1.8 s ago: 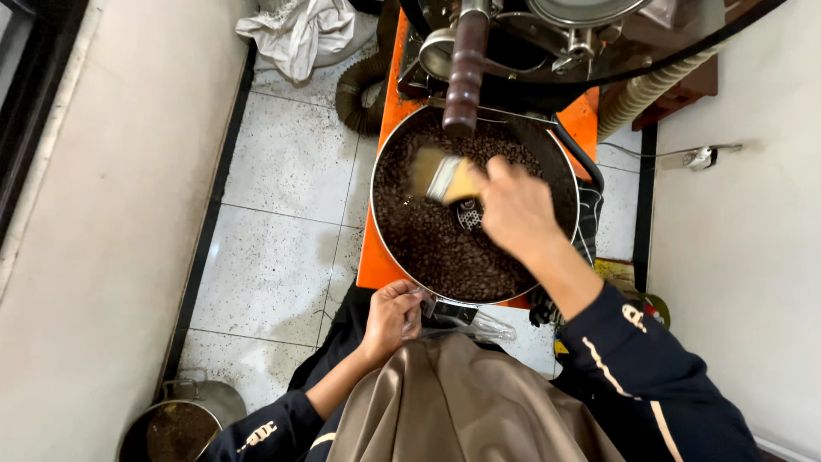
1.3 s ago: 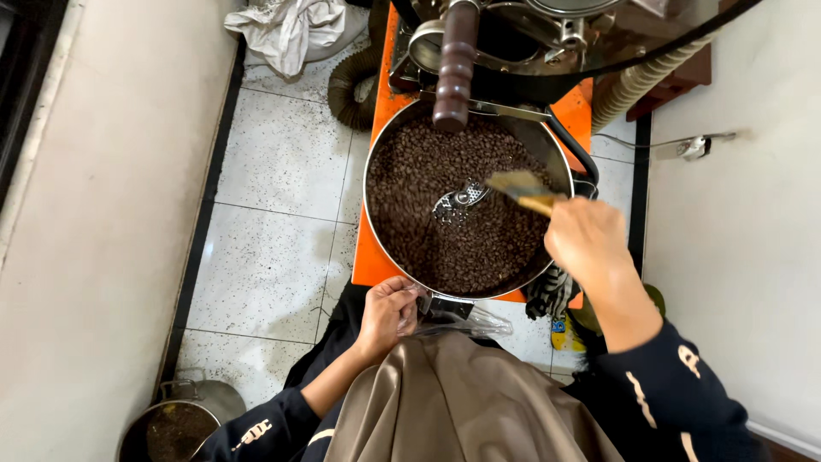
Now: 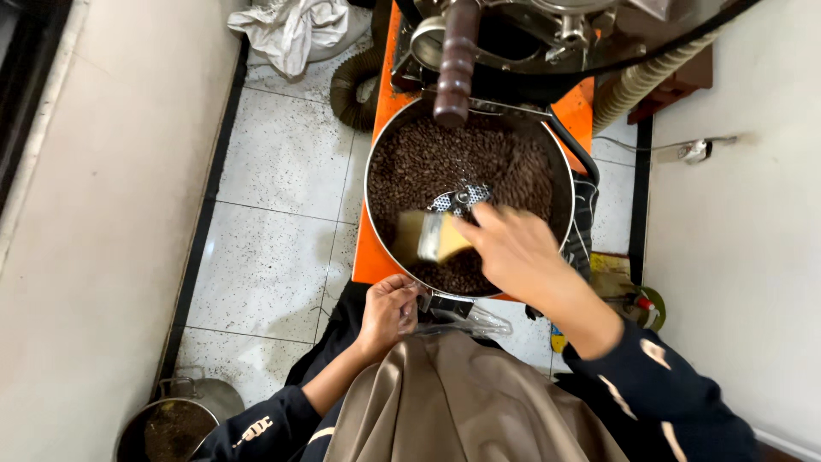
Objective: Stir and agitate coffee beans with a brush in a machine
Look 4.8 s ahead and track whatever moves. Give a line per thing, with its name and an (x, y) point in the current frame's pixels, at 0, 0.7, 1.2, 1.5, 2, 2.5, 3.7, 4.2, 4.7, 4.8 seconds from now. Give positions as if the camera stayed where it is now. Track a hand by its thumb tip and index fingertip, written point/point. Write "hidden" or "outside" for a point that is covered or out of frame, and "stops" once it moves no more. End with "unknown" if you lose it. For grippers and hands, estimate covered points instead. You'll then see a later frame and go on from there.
wooden-handled paintbrush: (444, 237) (530, 196) (502, 254) (494, 259) (427, 206) (435, 243) (443, 179) (531, 200) (516, 243) (514, 253)
right hand: (492, 241)/(463, 226) (566, 216)/(559, 218) (558, 270)/(540, 266) (543, 270)/(528, 269) (468, 211)/(438, 194) (471, 253)/(469, 258) (489, 194)/(458, 174) (568, 223)/(569, 229) (558, 268)/(565, 280) (559, 268)/(559, 278)

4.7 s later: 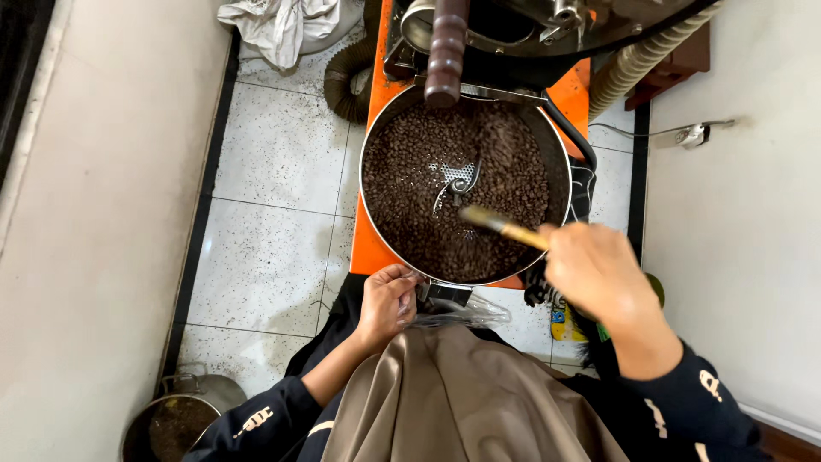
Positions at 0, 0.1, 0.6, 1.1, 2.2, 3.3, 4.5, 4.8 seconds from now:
wooden-handled paintbrush: (511, 230) (509, 240) (487, 250) (431, 154) (505, 238) (523, 163) (467, 249) (430, 170)
right hand: (552, 254)/(560, 266) (554, 253)/(554, 264) (542, 259)/(518, 252) (467, 164)/(442, 151) (552, 246)/(544, 255) (553, 183)/(552, 181) (522, 258)/(490, 241) (470, 178)/(450, 167)

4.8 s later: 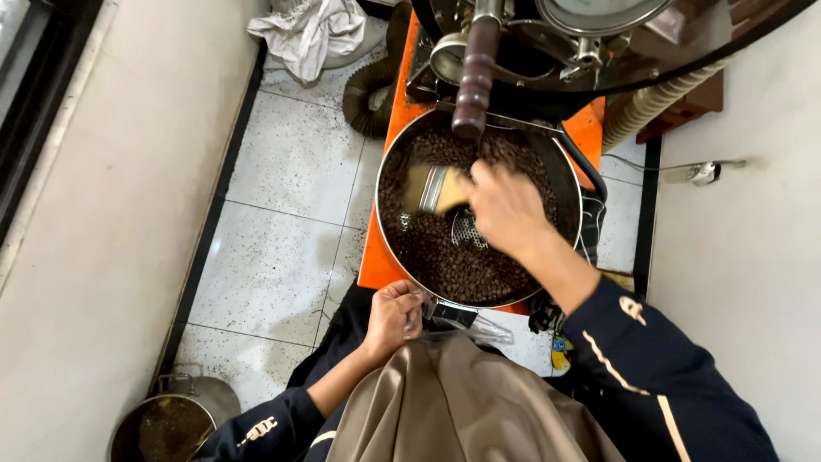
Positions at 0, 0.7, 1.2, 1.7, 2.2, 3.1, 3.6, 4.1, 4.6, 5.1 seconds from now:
wooden-handled paintbrush: (444, 189) (533, 243) (507, 275) (478, 245) (470, 149) (491, 276) (475, 257) (467, 160) (536, 234) (502, 261)
right hand: (482, 200)/(464, 187) (574, 267)/(574, 280) (557, 286)/(556, 307) (527, 267)/(511, 262) (504, 174)/(505, 164) (537, 287)/(539, 296) (532, 269)/(512, 259) (508, 184)/(491, 162) (576, 262)/(573, 266) (546, 276)/(541, 291)

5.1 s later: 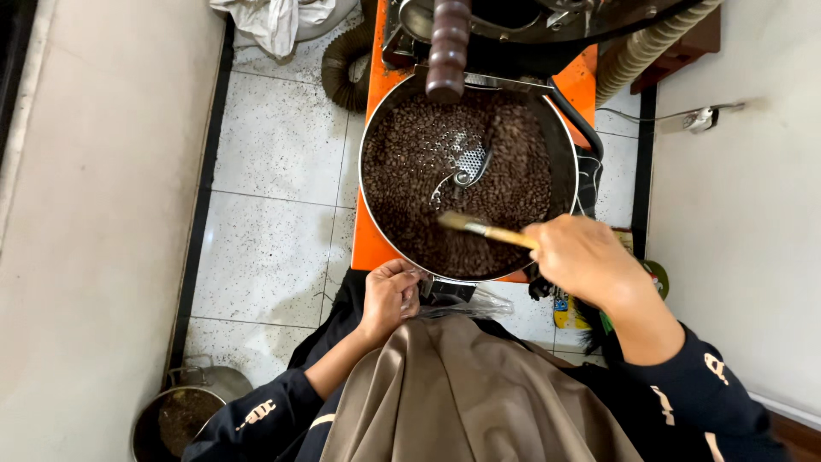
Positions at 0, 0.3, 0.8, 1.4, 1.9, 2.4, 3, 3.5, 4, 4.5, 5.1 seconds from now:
wooden-handled paintbrush: (493, 232) (491, 231) (442, 220) (526, 150) (496, 249) (497, 238) (425, 198) (526, 144) (477, 259) (480, 246) (434, 159)
right hand: (538, 245)/(535, 260) (536, 249)/(531, 259) (496, 222)/(460, 202) (557, 176)/(558, 178) (542, 265)/(548, 283) (556, 251)/(550, 260) (469, 204)/(440, 185) (556, 168)/(557, 167) (523, 264)/(530, 279) (524, 260)/(529, 285) (480, 170)/(454, 155)

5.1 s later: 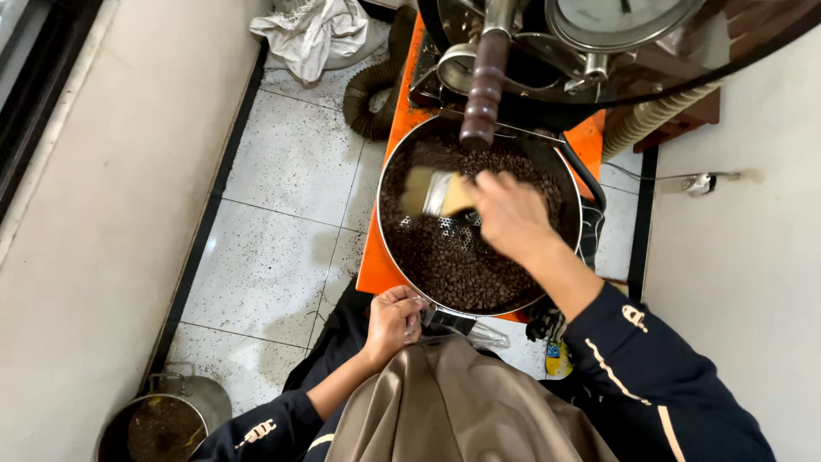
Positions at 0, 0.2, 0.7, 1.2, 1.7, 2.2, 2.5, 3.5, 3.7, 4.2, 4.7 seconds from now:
wooden-handled paintbrush: (448, 194) (497, 169) (522, 262) (492, 286) (480, 271) (473, 170) (539, 195) (519, 267) (487, 289) (453, 247) (504, 161)
right hand: (490, 209)/(467, 192) (530, 196)/(520, 177) (558, 287)/(560, 300) (542, 293)/(544, 318) (529, 286)/(514, 284) (504, 197)/(501, 184) (573, 217)/(575, 227) (554, 288)/(548, 293) (533, 298)/(528, 300) (499, 261)/(467, 239) (532, 188)/(526, 182)

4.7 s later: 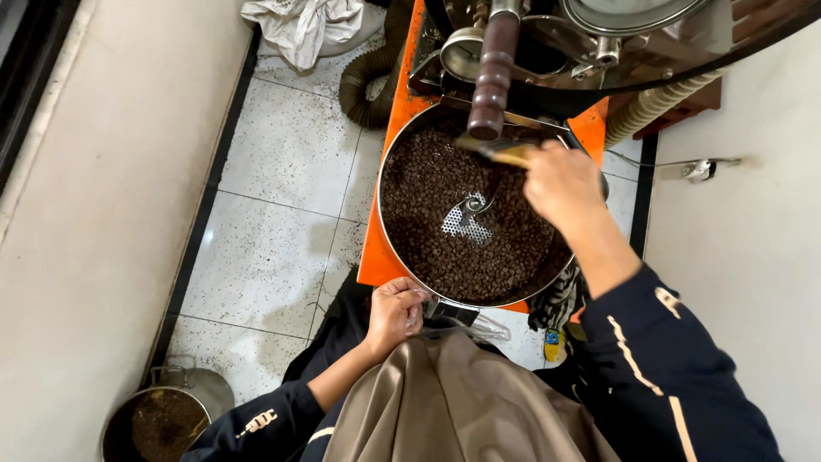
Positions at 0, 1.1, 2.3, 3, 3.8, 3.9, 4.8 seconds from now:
wooden-handled paintbrush: (504, 151) (521, 230) (461, 260) (488, 161) (509, 257) (490, 275) (446, 170)
right hand: (533, 179)/(527, 172) (552, 260)/(551, 260) (504, 274)/(501, 279) (520, 186)/(515, 183) (548, 278)/(545, 297) (537, 280)/(537, 302) (487, 186)/(469, 177)

